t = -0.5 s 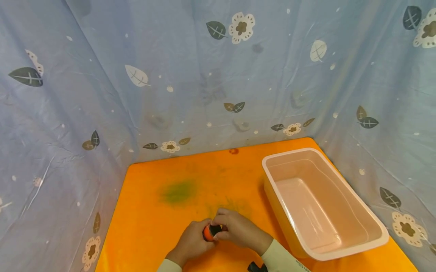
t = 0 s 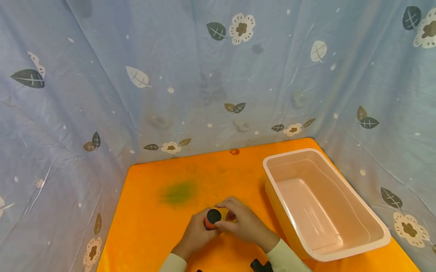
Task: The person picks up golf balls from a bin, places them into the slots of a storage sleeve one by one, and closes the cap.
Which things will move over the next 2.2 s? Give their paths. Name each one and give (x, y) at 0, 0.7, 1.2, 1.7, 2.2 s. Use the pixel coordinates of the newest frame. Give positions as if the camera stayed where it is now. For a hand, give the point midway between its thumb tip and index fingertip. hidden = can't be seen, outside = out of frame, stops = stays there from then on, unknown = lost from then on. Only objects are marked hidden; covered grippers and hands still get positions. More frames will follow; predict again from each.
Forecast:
golf ball sleeve with black cap: (212, 220) (211, 207) (213, 208) stops
left hand: (223, 224) (223, 208) (225, 213) (209, 204) (213, 205)
right hand: (216, 217) (240, 217) (239, 219) (221, 202) (216, 203)

